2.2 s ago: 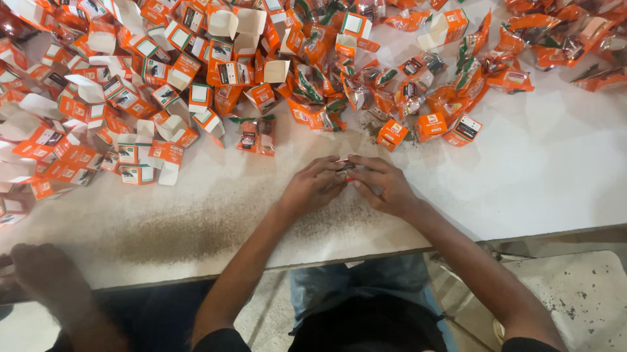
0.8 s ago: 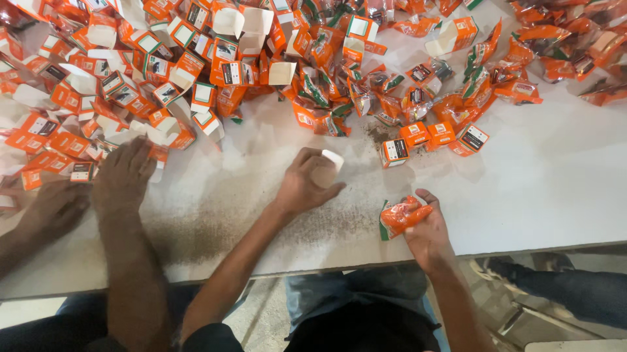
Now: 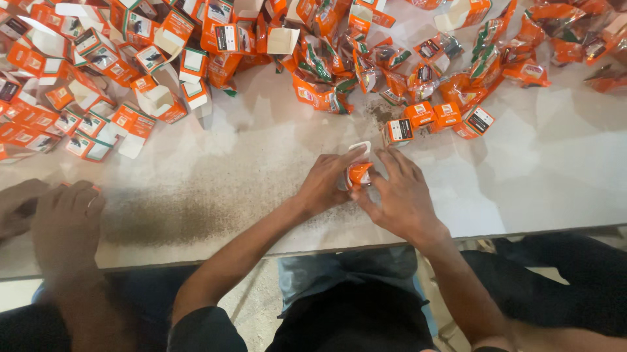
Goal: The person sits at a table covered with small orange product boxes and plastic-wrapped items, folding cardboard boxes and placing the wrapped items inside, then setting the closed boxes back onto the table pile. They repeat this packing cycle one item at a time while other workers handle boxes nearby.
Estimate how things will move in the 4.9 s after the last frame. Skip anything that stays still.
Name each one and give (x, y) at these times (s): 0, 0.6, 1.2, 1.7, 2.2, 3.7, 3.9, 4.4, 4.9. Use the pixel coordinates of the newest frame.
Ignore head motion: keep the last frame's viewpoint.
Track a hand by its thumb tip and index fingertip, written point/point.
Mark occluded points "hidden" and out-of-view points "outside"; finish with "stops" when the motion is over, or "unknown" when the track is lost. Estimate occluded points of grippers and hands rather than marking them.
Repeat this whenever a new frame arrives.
small orange product box: (358, 171) (355, 170) (358, 171) (362, 161) (352, 166) (426, 165) (465, 161) (465, 161) hidden
small orange product box: (279, 40) (279, 40) (279, 40) (279, 40) (279, 40) (279, 40) (279, 40) (284, 33) (350, 184)
orange plastic-wrapped item: (321, 95) (321, 95) (321, 95) (321, 95) (321, 95) (308, 129) (357, 176) (384, 223) (391, 191)
left hand: (358, 195)/(363, 147) (360, 195)/(361, 151) (354, 186)/(341, 149) (346, 183)/(353, 159) (347, 184)/(339, 169) (313, 151)/(304, 121) (340, 180)/(342, 169) (298, 41)/(295, 30) (366, 200)/(359, 177)
right hand: (358, 195)/(371, 174) (358, 181)/(357, 170) (345, 194)/(354, 162) (353, 187)/(359, 164) (357, 184)/(353, 169) (380, 177)/(389, 158) (345, 198)/(348, 164) (369, 204)/(368, 200) (387, 202)/(415, 174)

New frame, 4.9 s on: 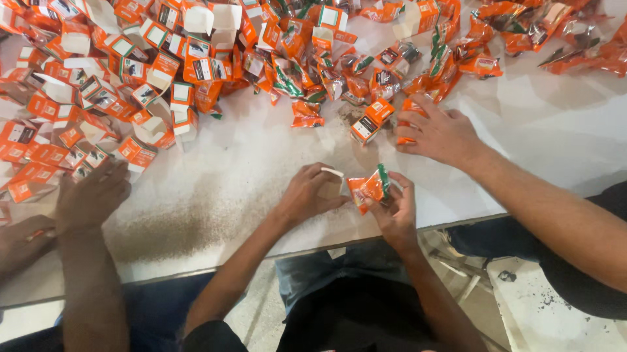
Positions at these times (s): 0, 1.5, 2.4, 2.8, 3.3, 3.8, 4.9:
small orange product box: (329, 185) (345, 197) (341, 194) (342, 191) (342, 193) (345, 197) (399, 173)
orange plastic-wrapped item: (369, 188) (343, 201) hidden hidden hidden hidden hidden
left hand: (346, 198)/(337, 177) (347, 209)/(328, 174) (339, 198)/(338, 197) (337, 214)/(338, 186) (334, 208)/(346, 194) (340, 211)/(342, 200) (327, 172)/(331, 152)
right hand: (366, 198)/(389, 169) (341, 218)/(345, 193) (346, 213)/(348, 192) (344, 214)/(342, 191) (349, 210)/(347, 201) (354, 211)/(347, 196) (397, 186)/(399, 173)

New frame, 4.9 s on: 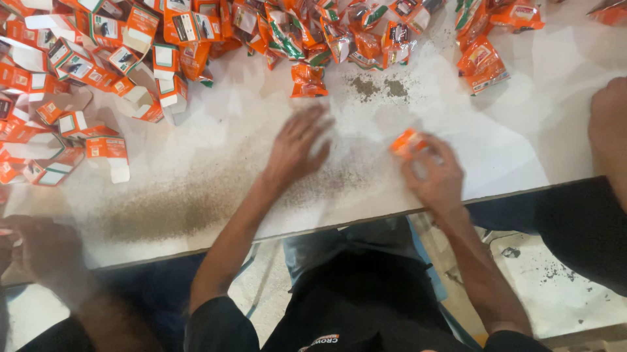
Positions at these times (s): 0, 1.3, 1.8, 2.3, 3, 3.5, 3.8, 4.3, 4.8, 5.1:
small orange product box: (409, 145) (487, 83) stops
small orange product box: hidden (299, 122) (342, 156) (349, 165) (360, 171) (363, 169) (367, 173) (366, 168) (358, 166) (357, 168)
orange plastic-wrapped item: (309, 80) (387, 153) (392, 157) (358, 166) (368, 173) (366, 182) (367, 178) (364, 174) (357, 170) hidden
left hand: (330, 144)/(333, 122) (318, 127)/(305, 120) (367, 174)/(349, 145) (367, 185)/(349, 135) (375, 185)/(363, 134) (376, 186)/(360, 134) (381, 191)/(366, 137) (376, 188)/(360, 137) (364, 183)/(344, 158) (359, 187)/(354, 162)
right hand: (406, 159)/(409, 145) (378, 162)/(401, 131) (383, 165)/(401, 137) (357, 178)/(364, 153) (373, 183)/(372, 172) (384, 198)/(362, 171) (385, 179)/(374, 169) (385, 188)/(366, 170) (371, 184)/(369, 157) (368, 187)/(357, 171)

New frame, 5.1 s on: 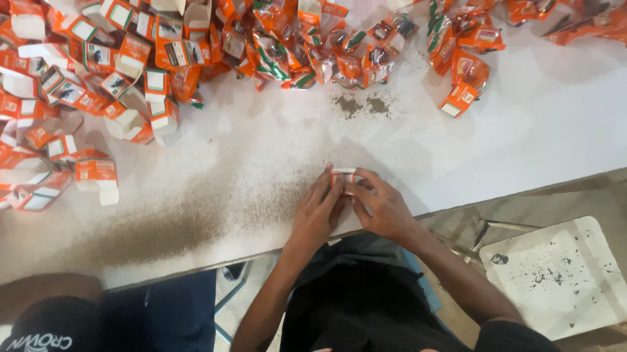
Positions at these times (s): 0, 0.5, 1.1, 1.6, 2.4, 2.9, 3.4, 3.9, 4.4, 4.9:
small orange product box: (458, 100) (458, 100) (458, 100) (458, 100) (458, 100) (514, 91) (566, 65) stops
small orange product box: (344, 182) (333, 159) (330, 157) (330, 158) (385, 143) (540, 95) (615, 62) stops
heap of orange plastic-wrapped items: hidden outside outside outside outside outside outside outside (386, 99) (356, 85)
left hand: (347, 200)/(341, 176) (335, 171)/(331, 158) (328, 170)/(327, 162) (324, 178)/(326, 171) (333, 184)/(335, 159) (350, 168)/(355, 152) (348, 167)/(348, 144) (358, 178)/(348, 134) (380, 173)/(369, 129) (354, 122)/(347, 91)
right hand: (356, 200)/(345, 185) (342, 174)/(344, 163) (341, 170)/(334, 161) (346, 178)/(335, 167) (381, 157)/(381, 147) (497, 106)/(501, 82) unknown

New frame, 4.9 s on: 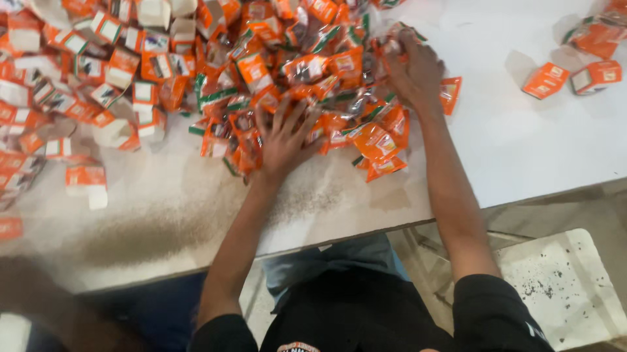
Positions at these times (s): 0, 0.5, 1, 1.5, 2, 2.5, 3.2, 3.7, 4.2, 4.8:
small orange product box: hidden hidden hidden hidden hidden (318, 182) (310, 197) (308, 197) (315, 196) (313, 203)
orange plastic-wrapped item: hidden hidden hidden hidden hidden hidden (400, 144) (331, 192) (326, 198) (321, 205)
heap of orange plastic-wrapped items: (318, 103) (304, 90) (311, 96) (314, 88) (311, 77) (296, 99) stops
left hand: (332, 134)/(324, 104) (90, 69)/(20, 58) (171, 20)/(161, 14) (280, 65)/(248, 3) (327, 151)/(328, 94) (335, 221)/(303, 174) (330, 211)/(313, 184) (325, 214)/(314, 181) (327, 220)/(321, 175) (332, 215)/(318, 173)
right hand: (380, 42)/(397, 22) (366, 114)/(374, 83) (303, 201)/(303, 149) (310, 125)/(299, 93) (343, 77)/(356, 23) (326, 187)/(347, 153) (422, 136)/(431, 104) (343, 205)/(346, 194) (336, 216)/(329, 196) (332, 213)/(324, 190)

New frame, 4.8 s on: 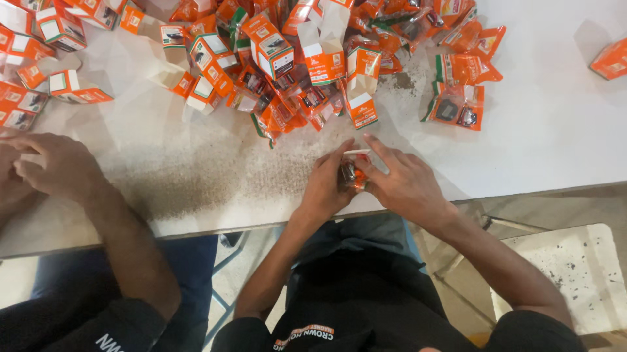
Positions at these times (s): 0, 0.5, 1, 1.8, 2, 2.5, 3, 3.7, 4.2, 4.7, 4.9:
small orange product box: (354, 170) (355, 162) (354, 163) (353, 167) (352, 166) (351, 162) (426, 77) stops
small orange product box: (362, 70) (362, 70) (362, 70) (362, 70) (362, 70) (362, 70) (366, 72) (338, 151) (354, 135) (358, 145) (369, 150)
orange plastic-wrapped item: (456, 106) (456, 106) (456, 106) (456, 106) (456, 106) (456, 106) (452, 104) (374, 156) (384, 153) (394, 172) (401, 168)
left hand: (359, 187)/(351, 140) (362, 181)/(350, 140) (357, 178)/(337, 154) (344, 182)/(338, 172) (344, 188)/(346, 173) (343, 196)/(342, 183) (382, 123)/(340, 77) (337, 178)/(321, 138) (330, 173)/(327, 141) (366, 162)/(347, 130) (361, 173)/(354, 140)
right hand: (365, 184)/(359, 159) (353, 179)/(354, 162) (352, 191)/(360, 149) (361, 181)/(366, 176) (360, 180)/(354, 166) (356, 187)/(353, 176) (437, 121)/(452, 89) (378, 169)/(380, 133) (388, 148)/(389, 124) (400, 166)/(390, 147) (412, 165)/(415, 142)

